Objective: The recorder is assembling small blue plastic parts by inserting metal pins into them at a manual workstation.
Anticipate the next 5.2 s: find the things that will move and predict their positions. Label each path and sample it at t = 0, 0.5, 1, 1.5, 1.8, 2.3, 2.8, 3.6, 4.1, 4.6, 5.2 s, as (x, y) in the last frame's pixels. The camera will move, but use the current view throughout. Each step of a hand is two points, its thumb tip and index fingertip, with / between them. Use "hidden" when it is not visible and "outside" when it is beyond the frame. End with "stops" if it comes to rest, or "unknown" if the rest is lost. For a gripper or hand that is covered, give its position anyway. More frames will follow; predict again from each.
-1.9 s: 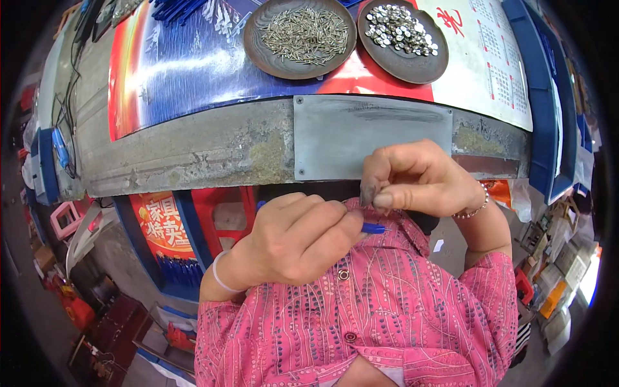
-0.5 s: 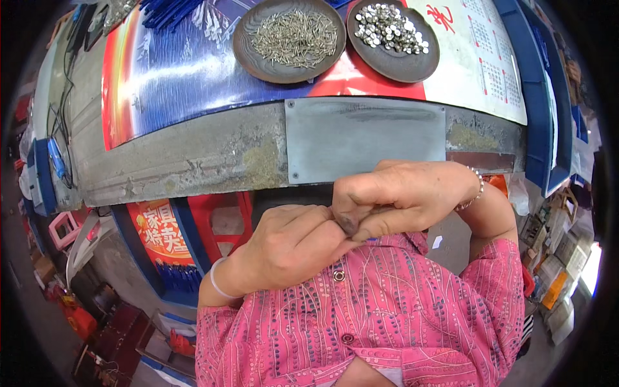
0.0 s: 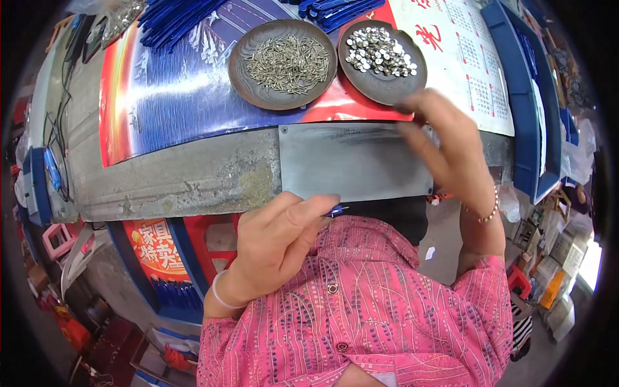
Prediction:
blue plastic strip: (334, 210) (234, 314) (236, 319) (263, 328) (309, 319) (287, 258) (341, 221) (354, 204) (354, 190) (365, 194) (350, 209)
thin metal pin: (344, 207) hidden hidden hidden hidden hidden hidden hidden (362, 177) hidden hidden
small round silver cap: hidden hidden hidden hidden hidden hidden hidden hidden (372, 200) (365, 203) (356, 207)
left hand: (315, 220)/(330, 202) (354, 304)/(363, 281) (408, 263)/(421, 236) (411, 268)/(424, 243) (385, 280)/(397, 256) (377, 289)/(401, 270) (335, 230)/(344, 215) (346, 217)/(356, 199) (347, 207)/(355, 179) (354, 215)/(362, 185) (342, 222)/(342, 202)
right hand: (405, 136)/(401, 116) (417, 119)/(415, 106) (408, 150)/(404, 140) (403, 148)/(394, 137) (399, 145)/(395, 135) (419, 92)/(415, 82) (405, 83)/(400, 73) (415, 137)/(416, 131) (374, 208)/(383, 194) (364, 210)/(379, 199) (352, 213)/(360, 197)

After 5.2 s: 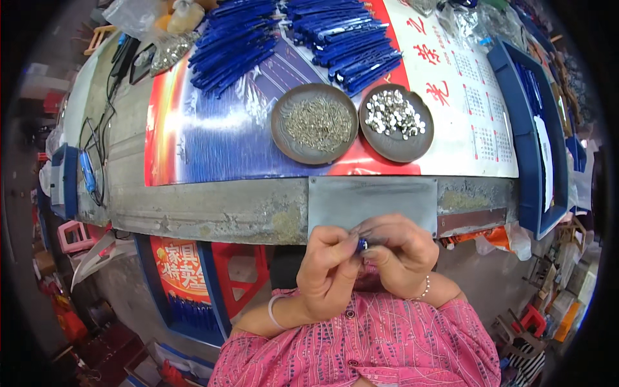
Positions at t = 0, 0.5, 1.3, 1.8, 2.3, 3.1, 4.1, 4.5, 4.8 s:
blue plastic strip: (361, 247) (362, 235) (380, 237) (360, 241) (360, 242) (384, 226) (375, 188) (359, 208) (384, 227)
thin metal pin: hidden hidden hidden hidden hidden hidden (422, 191) (394, 195) hidden
small round silver cap: (366, 246) (368, 233) (365, 238) (363, 241) (364, 244) (388, 228) hidden hidden (388, 228)
left hand: (354, 258)/(355, 241) (358, 253)/(358, 233) (369, 258)/(376, 238) (358, 254)/(356, 239) (356, 252)/(350, 238) (373, 232)/(380, 218) (391, 200)/(408, 187) (365, 211)/(382, 194) (371, 247)/(377, 218)
right hand: (362, 250)/(369, 238) (362, 246)/(370, 235) (393, 215)/(399, 209) (375, 235)/(415, 182) (368, 242)/(397, 208) (457, 207)/(445, 215) (452, 224)/(448, 220) (428, 236)/(432, 219) (383, 234)/(390, 223)

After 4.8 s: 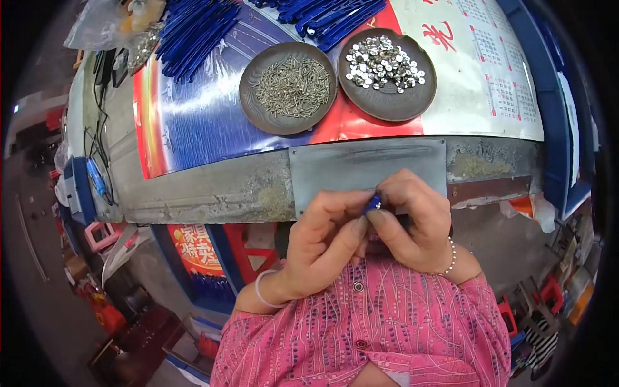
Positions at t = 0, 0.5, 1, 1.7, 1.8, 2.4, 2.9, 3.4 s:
blue plastic strip: (372, 204) (363, 219) (352, 214) (347, 217) (341, 216) (337, 219) (334, 211) (327, 214)
small round silver cap: (378, 205) hidden hidden (352, 217) (346, 212) (342, 219) (339, 210) hidden
left hand: (359, 228)/(364, 194) (352, 243)/(346, 217) (345, 240)/(341, 219) (343, 236)/(339, 215) (340, 233)/(331, 207) (334, 236)/(324, 218) (333, 231)/(323, 213) (324, 230)/(311, 207)
right hand: (372, 213)/(380, 199) (351, 223)/(365, 214) (340, 222)/(351, 210) (362, 193)/(365, 188) (352, 207)/(356, 202) (340, 225)/(351, 217) (339, 214)/(347, 211) (323, 219)/(340, 210)

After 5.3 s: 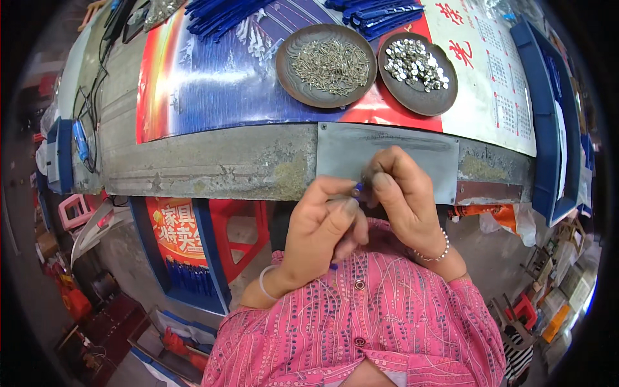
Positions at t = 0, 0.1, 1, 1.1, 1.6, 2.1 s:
blue plastic strip: (354, 196) (352, 196) (353, 208) (353, 208) (354, 215) (347, 233)
left hand: (349, 205)/(358, 186) (352, 207)/(352, 184) (362, 226)/(359, 199) (363, 226)/(360, 198) (351, 210)/(358, 190) (349, 205)/(366, 197)
right hand: (374, 177)/(377, 189) (377, 180)/(377, 192) (364, 204)/(376, 209) (364, 203)/(377, 208) (375, 183)/(377, 182) (372, 189)/(379, 188)

